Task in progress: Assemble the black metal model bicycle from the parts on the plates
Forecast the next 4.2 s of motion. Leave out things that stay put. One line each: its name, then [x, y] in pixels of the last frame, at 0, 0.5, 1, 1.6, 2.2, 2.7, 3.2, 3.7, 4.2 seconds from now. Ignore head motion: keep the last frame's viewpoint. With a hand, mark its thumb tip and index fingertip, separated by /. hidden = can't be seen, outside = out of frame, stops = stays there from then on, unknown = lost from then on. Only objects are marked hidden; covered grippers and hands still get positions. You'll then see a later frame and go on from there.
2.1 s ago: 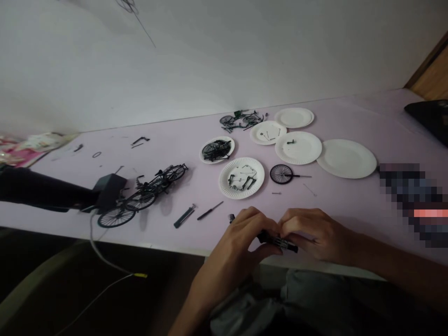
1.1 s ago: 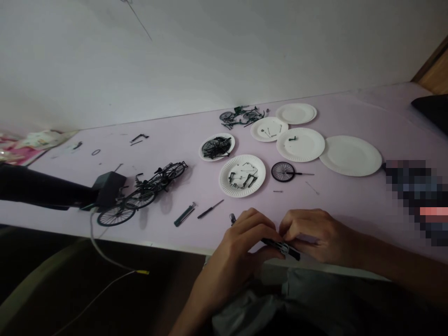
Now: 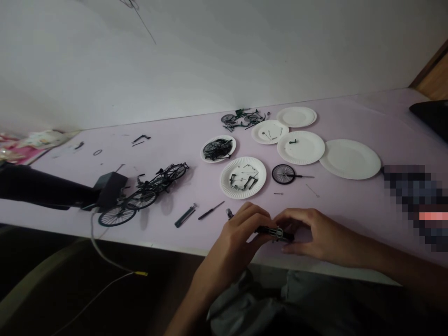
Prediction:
partly assembled black model bicycle: [263, 230] [264, 234] [265, 235] [265, 237] [265, 237] [261, 228] [265, 214] [264, 211] [265, 216]
left hand: [273, 232]/[277, 230] [270, 240]/[277, 239] [272, 243]/[280, 243] [272, 246]/[278, 244] [272, 244]/[278, 243] [273, 230]/[275, 230] [281, 216]/[285, 201] [275, 221]/[282, 222] [280, 228]/[282, 235]
right hand: [281, 252]/[271, 228] [290, 254]/[277, 227] [280, 237]/[280, 238] [279, 241]/[281, 241] [282, 240]/[279, 245] [278, 242]/[270, 231] [280, 219]/[279, 218] [279, 215]/[279, 213] [280, 215]/[275, 217]

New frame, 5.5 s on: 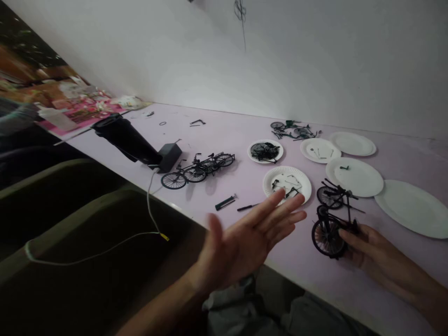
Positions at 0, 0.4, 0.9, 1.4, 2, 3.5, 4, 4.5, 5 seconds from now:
partly assembled black model bicycle: [337, 222] [337, 222] [345, 219] [345, 218] [343, 220] [339, 224] stops
left hand: [263, 256]/[309, 227] [303, 286]/[310, 281] [252, 220]/[291, 215] [275, 236]/[293, 238] [200, 178]/[233, 174] [180, 174]/[211, 169] [194, 175]/[211, 172] [229, 207]/[231, 205] [233, 206]/[235, 195]

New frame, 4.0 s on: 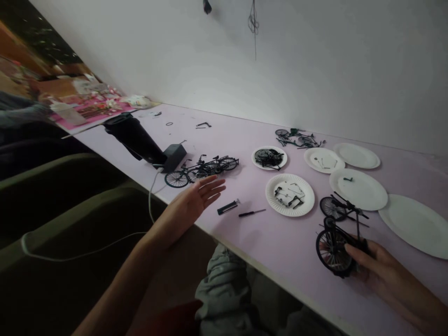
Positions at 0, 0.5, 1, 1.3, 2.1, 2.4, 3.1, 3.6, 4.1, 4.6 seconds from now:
left hand: [199, 178]/[216, 176] [231, 212]/[233, 210] [235, 212]/[238, 200] [204, 183]/[219, 179] [198, 179]/[221, 178] [199, 181]/[225, 180] [213, 184]/[234, 185] [206, 183]/[229, 184] [215, 189]/[229, 187] [218, 189]/[219, 184]

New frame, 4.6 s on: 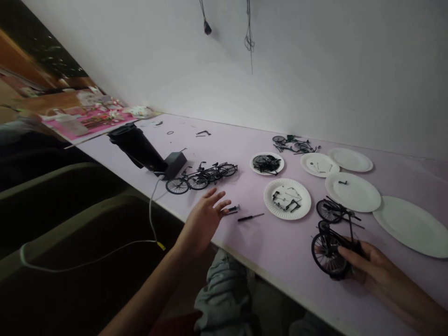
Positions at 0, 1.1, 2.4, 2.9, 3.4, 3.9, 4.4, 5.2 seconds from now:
left hand: [217, 195]/[218, 190] [210, 194]/[222, 194] [223, 203]/[226, 206] [223, 201]/[222, 207] [222, 200]/[223, 205] [228, 204]/[229, 211] [218, 198]/[217, 201] [228, 199]/[223, 204]

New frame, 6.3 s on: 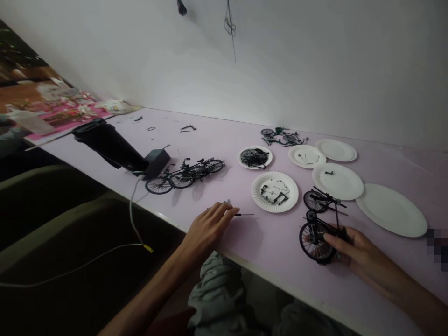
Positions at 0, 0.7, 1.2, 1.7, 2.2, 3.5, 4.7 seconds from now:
left hand: [230, 221]/[241, 211] [200, 196]/[200, 191] [192, 189]/[200, 186] [243, 242]/[239, 242] [184, 187]/[181, 188] [204, 193]/[201, 195] [234, 203]/[233, 213]

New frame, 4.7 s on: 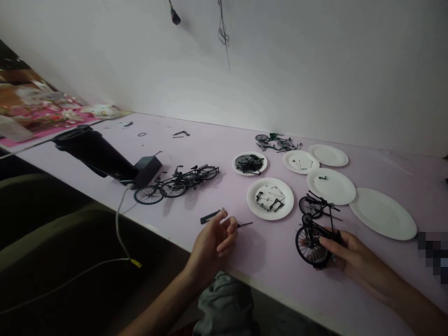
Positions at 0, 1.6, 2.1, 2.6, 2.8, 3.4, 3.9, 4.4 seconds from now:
partly assembled black model bicycle: [319, 231] [323, 221] stops

